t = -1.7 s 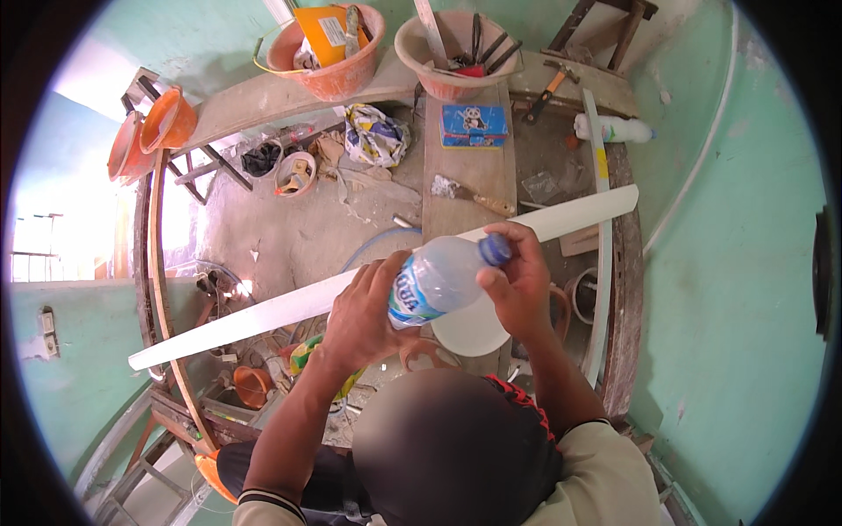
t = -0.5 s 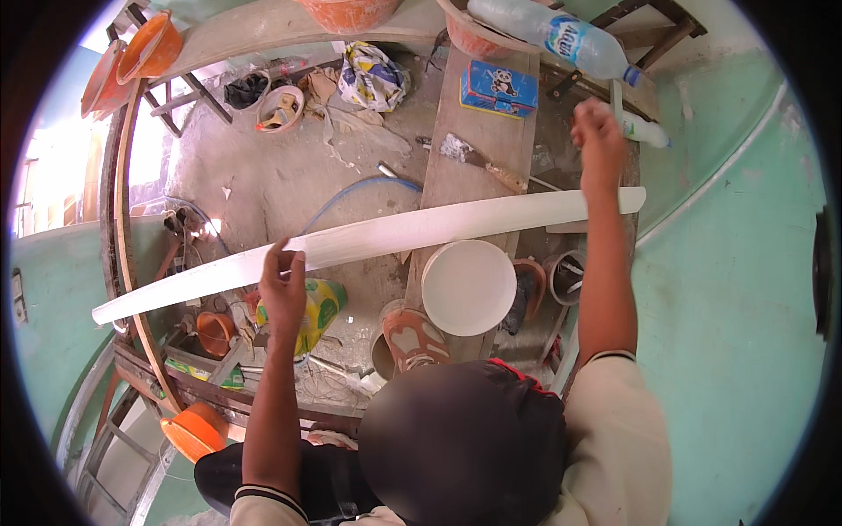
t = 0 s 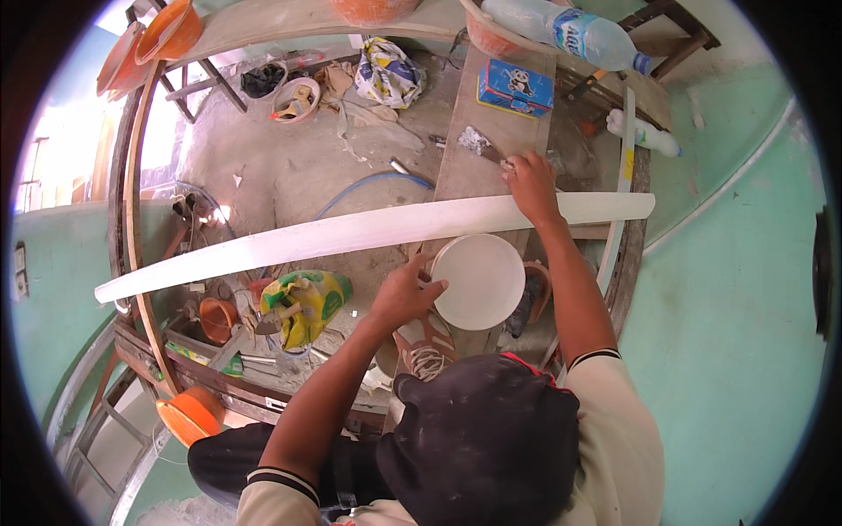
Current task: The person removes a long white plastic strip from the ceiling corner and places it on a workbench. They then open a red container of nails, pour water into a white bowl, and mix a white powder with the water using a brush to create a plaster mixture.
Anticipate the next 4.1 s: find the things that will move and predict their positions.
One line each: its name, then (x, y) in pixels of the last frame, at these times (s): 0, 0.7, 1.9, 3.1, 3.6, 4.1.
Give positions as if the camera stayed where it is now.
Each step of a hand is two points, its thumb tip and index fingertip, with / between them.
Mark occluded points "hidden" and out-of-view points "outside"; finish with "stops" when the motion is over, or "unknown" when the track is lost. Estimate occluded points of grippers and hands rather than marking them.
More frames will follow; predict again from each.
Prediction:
white bowl: (476, 280) (449, 239) (209, 429) (257, 454) stops
putty knife with wooden handle: (497, 155) (524, 208) (169, 349) (183, 424) (160, 398) (177, 409)
left hand: (442, 284)/(431, 262) (394, 257)/(399, 219) (226, 446)/(221, 423) (278, 471)/(276, 457) (281, 472)/(280, 459) (284, 474)/(283, 462)
right hand: (507, 176)/(512, 158) (502, 240)/(511, 237) (190, 371)/(197, 354) (179, 423)/(173, 419) (162, 403)/(156, 394) (173, 411)/(170, 405)

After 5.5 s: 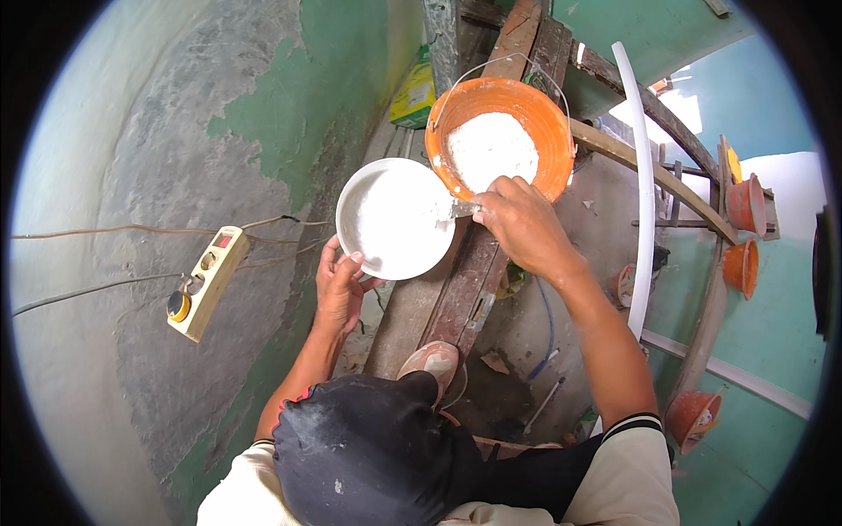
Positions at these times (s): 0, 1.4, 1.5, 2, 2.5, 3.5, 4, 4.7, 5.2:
putty knife with wooden handle: (467, 209) (525, 165) (506, 177) (458, 211) (506, 164) (460, 194) (516, 157) (516, 164) (451, 235)
right hand: (483, 217)/(482, 202) (527, 173)/(529, 163) (518, 188)/(518, 176) (493, 216)/(491, 208) (517, 169)/(516, 170) (480, 208)/(477, 193) (525, 165)/(524, 161) (525, 177)/(525, 164) (477, 245)/(469, 236)

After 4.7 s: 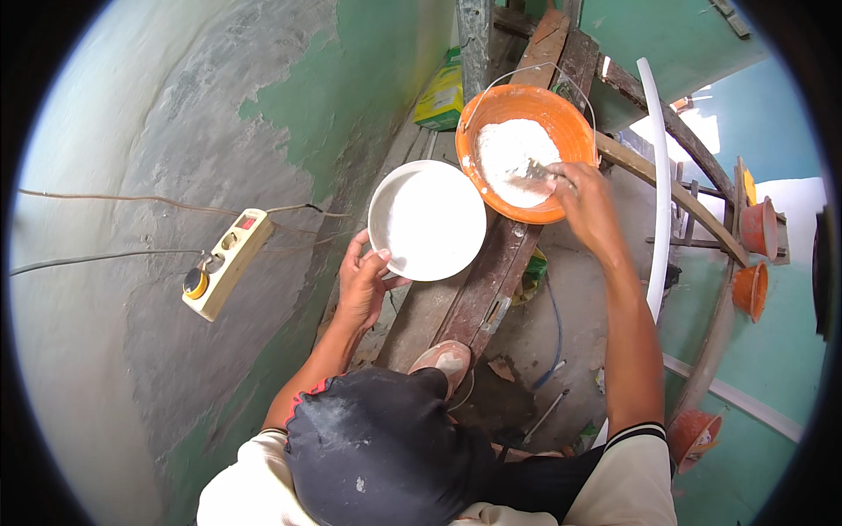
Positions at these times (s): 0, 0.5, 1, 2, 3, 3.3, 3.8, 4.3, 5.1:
putty knife with wooden handle: (542, 171) (475, 235) (556, 172) (530, 190) (546, 185) (525, 167) (541, 165) (477, 206) (523, 170)
right hand: (550, 184)/(550, 171) (500, 247)/(493, 236) (567, 188)/(564, 180) (542, 197)/(540, 185) (558, 191)/(556, 191) (538, 173)/(539, 174) (548, 177)/(549, 167) (500, 220)/(491, 205) (530, 175)/(531, 173)

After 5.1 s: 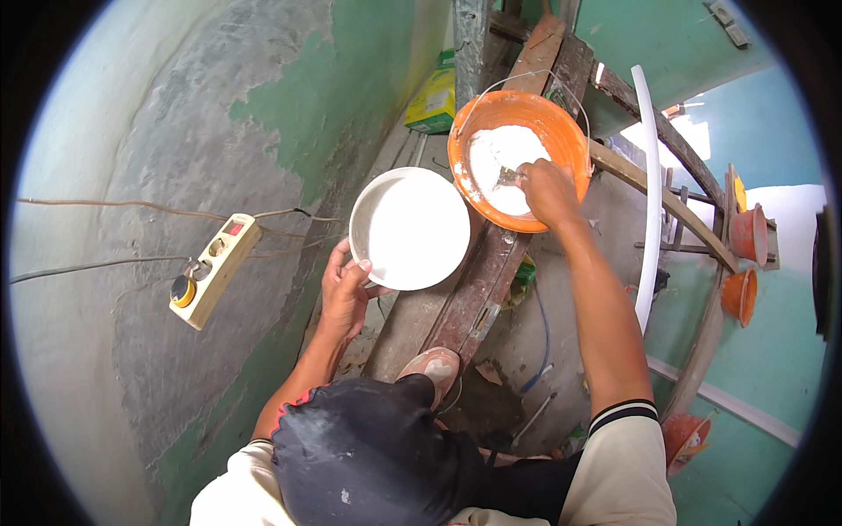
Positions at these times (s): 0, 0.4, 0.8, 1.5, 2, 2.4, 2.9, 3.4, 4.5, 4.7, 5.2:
putty knife with wooden handle: (514, 178) (532, 177) (461, 247) (534, 175) (527, 172) (490, 205) (469, 226) (534, 177) (507, 207) (485, 221) (528, 190)
right hand: (521, 182)/(522, 180) (541, 189)/(542, 178) (487, 255)/(479, 243) (552, 181)/(550, 183) (536, 179)/(537, 173) (508, 215)/(506, 200) (492, 237)/(482, 221) (551, 192)/(545, 181) (526, 214)/(520, 203) (518, 223)/(509, 215) (544, 190)/(540, 186)

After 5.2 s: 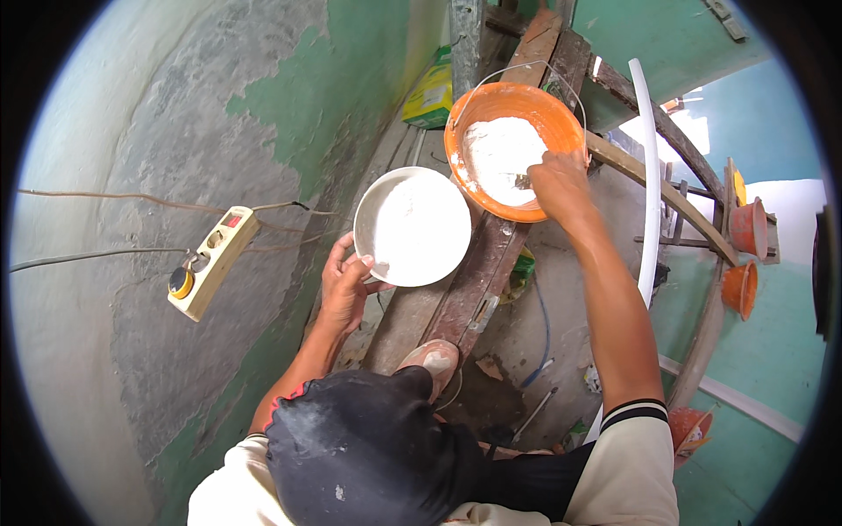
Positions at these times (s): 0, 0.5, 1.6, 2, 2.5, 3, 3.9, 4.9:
putty knife with wooden handle: (526, 181) (531, 165) (486, 221) (518, 166) (533, 164) (458, 214) (472, 248) (496, 187)
right hand: (542, 181)/(538, 178) (542, 174)/(539, 167) (518, 218)/(513, 204) (533, 173)/(530, 170) (541, 179)/(538, 165) (476, 227)/(470, 215) (507, 248)/(491, 237) (524, 204)/(516, 187)

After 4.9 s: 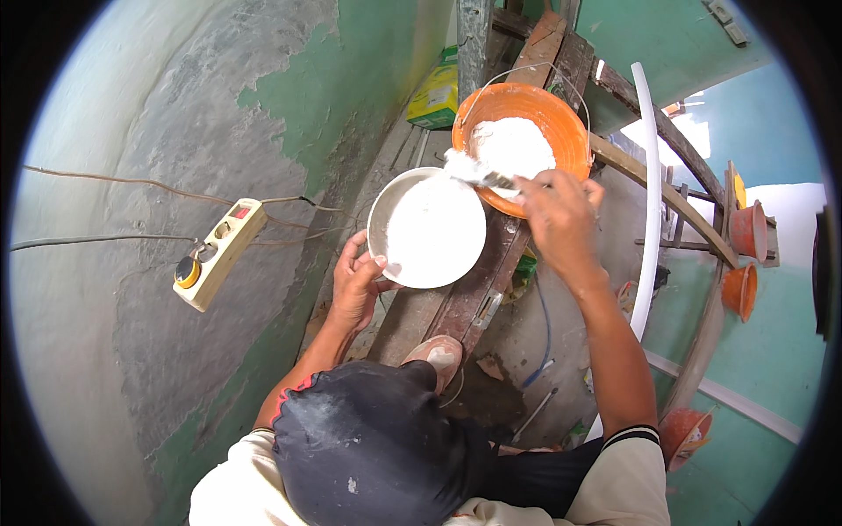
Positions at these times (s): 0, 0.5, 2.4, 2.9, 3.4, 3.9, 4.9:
white bowl: (426, 227) (422, 224) (433, 231) (444, 257) (479, 269) stops
putty knife with wooden handle: (504, 183) (515, 166) (474, 252) (503, 277) (516, 284) (513, 311) (512, 305)
left hand: (383, 258)/(372, 231) (379, 255)/(372, 230) (389, 264)/(381, 236) (406, 285)/(395, 252) (437, 290)/(431, 258) stops
right hand: (530, 200)/(523, 183) (531, 171)/(528, 173) (507, 264)/(497, 253) (513, 305)/(515, 293) (515, 312)/(517, 294) (525, 331)/(523, 320) (517, 326)/(516, 318)

